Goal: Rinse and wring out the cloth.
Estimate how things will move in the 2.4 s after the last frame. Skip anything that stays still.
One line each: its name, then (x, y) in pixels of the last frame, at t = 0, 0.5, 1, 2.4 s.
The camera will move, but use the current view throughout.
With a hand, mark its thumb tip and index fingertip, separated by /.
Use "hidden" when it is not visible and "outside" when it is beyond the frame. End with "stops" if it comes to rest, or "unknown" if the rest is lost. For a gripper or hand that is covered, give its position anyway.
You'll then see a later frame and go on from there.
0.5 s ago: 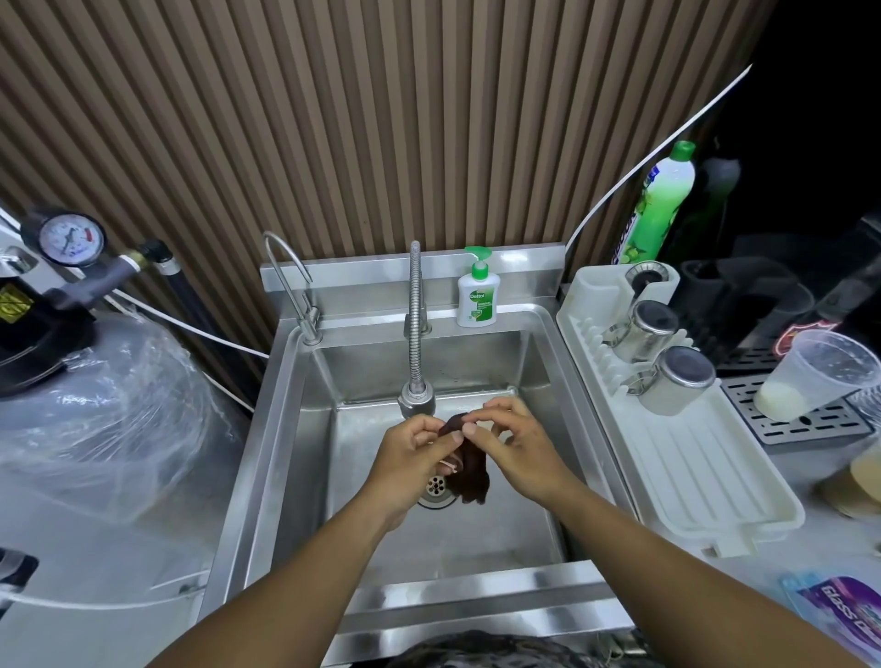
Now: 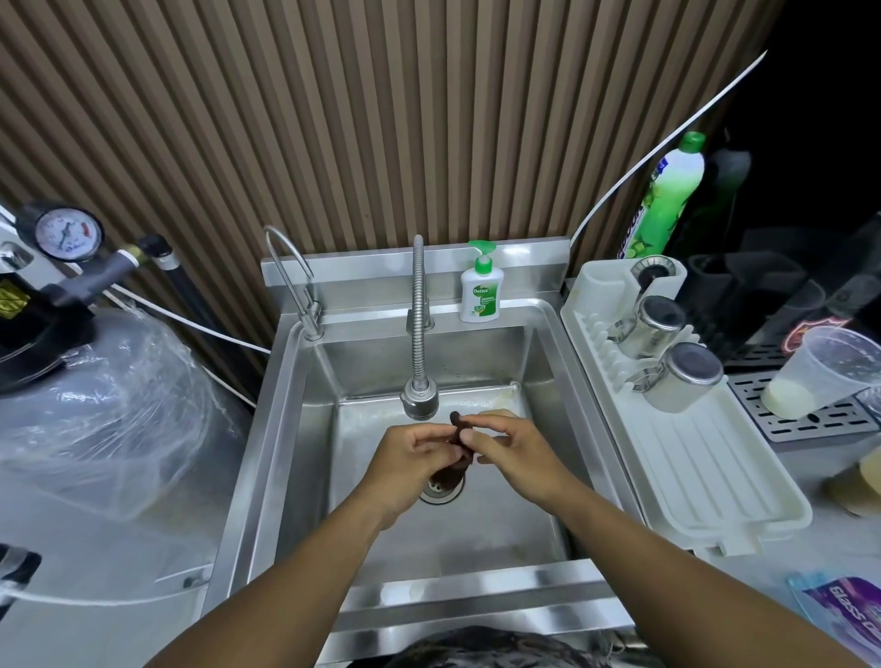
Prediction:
brown cloth: (456, 459) (465, 448) (492, 439) (718, 464)
left hand: (458, 452)/(460, 432) (416, 430)/(418, 433) (452, 424)/(454, 423) (680, 434)/(658, 402)
right hand: (460, 438)/(457, 418) (508, 436)/(487, 430) (539, 417)/(543, 418) (772, 427)/(768, 414)

